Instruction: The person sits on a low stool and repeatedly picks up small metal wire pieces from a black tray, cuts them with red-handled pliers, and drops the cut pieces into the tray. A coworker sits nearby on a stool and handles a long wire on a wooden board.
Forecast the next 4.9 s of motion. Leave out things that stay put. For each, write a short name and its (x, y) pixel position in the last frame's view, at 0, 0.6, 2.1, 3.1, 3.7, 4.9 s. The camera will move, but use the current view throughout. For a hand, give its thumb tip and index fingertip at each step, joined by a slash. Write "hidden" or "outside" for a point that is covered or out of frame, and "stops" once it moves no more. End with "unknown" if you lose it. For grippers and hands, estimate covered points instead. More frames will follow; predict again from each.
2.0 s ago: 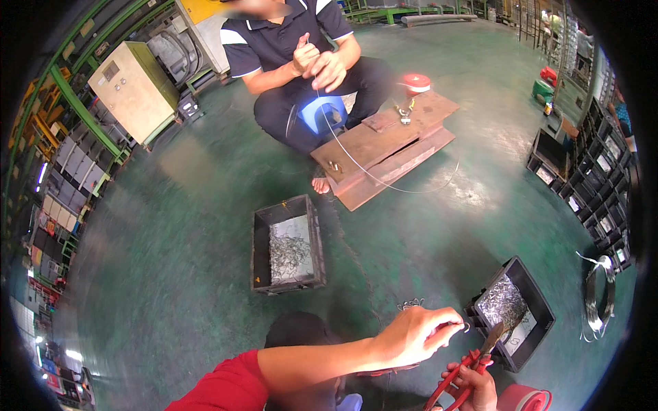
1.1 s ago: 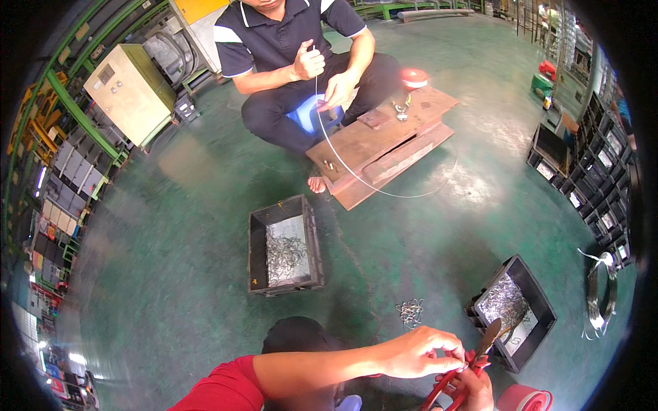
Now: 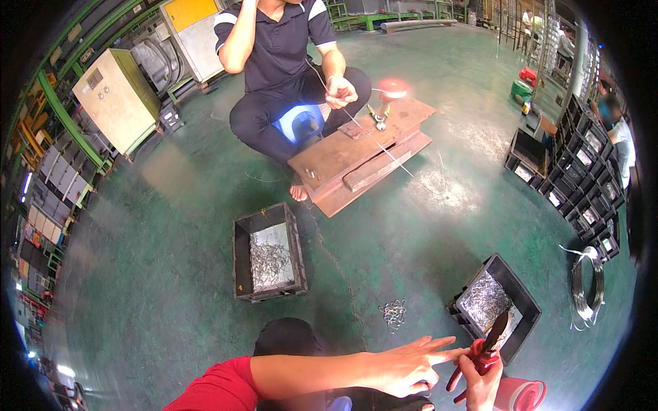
red-handled cutting pliers: (483, 354) (481, 351) (455, 351) (455, 346) (449, 363) (498, 383)
small bent wire piece: hidden (441, 293) (450, 324) (448, 319) (443, 293) (438, 319)
left hand: (421, 390)/(415, 389) (432, 301)/(435, 297) (442, 324)/(453, 326) (441, 326)/(451, 321) (435, 299)/(443, 290) (436, 320)/(435, 318)
right hand: (460, 358)/(469, 345) (460, 359)/(465, 351) (439, 360)/(449, 352) (444, 348)/(453, 346) (433, 374)/(436, 361) (488, 389)/(491, 369)

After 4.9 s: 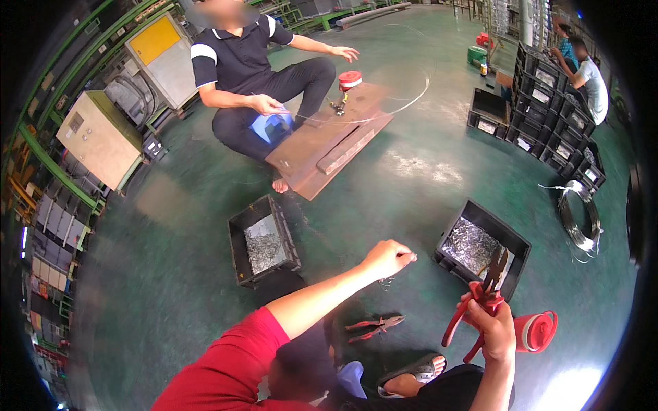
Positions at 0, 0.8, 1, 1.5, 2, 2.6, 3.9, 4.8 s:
red-handled cutting pliers: (483, 298) (489, 295) (485, 290) (469, 293) (461, 297) (459, 301) (450, 317) (447, 321)
left hand: (411, 256)/(412, 257) (437, 276)/(440, 277) (436, 280)/(435, 281) (431, 314)/(433, 309) (423, 324)/(425, 318) (424, 324)/(433, 317) (386, 264)/(407, 243) (388, 264)/(406, 242)
right hand: (473, 303)/(473, 286) (480, 296)/(479, 284) (475, 293)/(475, 280) (453, 301)/(457, 290) (441, 309)/(448, 295) (440, 316)/(447, 301) (454, 325)/(457, 315) (447, 333)/(456, 319)

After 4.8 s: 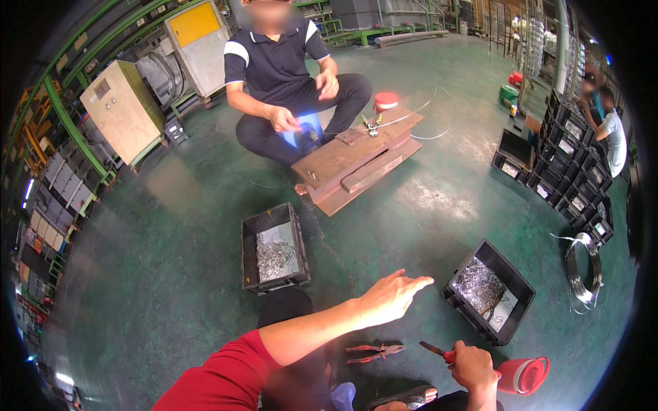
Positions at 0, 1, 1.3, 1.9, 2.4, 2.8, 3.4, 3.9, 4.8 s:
red-handled cutting pliers: (450, 357) (453, 372) (451, 381) (449, 379) (467, 352) (430, 351) (430, 348) (426, 340) (414, 346)
small bent wire piece: hidden hidden hidden hidden (427, 281) (419, 298) (395, 289) (400, 289) (406, 297)
left hand: (408, 296)/(430, 278) (369, 287)/(372, 283) (376, 298)/(376, 294) (400, 292)/(395, 290) (424, 277)/(425, 273) (406, 295)/(409, 291) (388, 288)/(390, 284) (386, 286)/(391, 283) (393, 297)/(395, 293)
right hand: (449, 368)/(459, 356) (458, 376)/(462, 370) (459, 385)/(461, 377) (457, 382)/(458, 375) (457, 364)/(466, 355) (414, 360)/(415, 350) (411, 361)/(415, 343) (412, 355)/(414, 339) (404, 364)/(398, 350)

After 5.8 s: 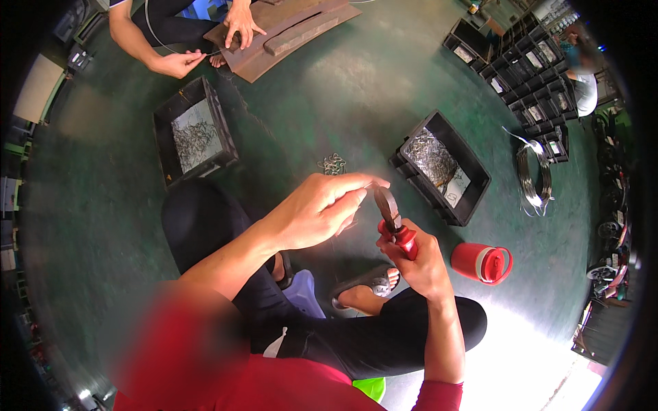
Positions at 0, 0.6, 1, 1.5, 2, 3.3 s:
small bent wire piece: (371, 185) (370, 184) (368, 184) (368, 186) (369, 168) (375, 182)
left hand: (358, 193)/(384, 186) (360, 192)/(378, 183) (362, 192)/(377, 181) (364, 192)/(374, 188) (359, 164)/(369, 154) (369, 192)/(387, 182)
right hand: (386, 247)/(388, 234) (381, 235)/(386, 224) (384, 228)/(389, 214) (392, 242)/(389, 228) (377, 264)/(365, 237) (383, 238)/(389, 225)

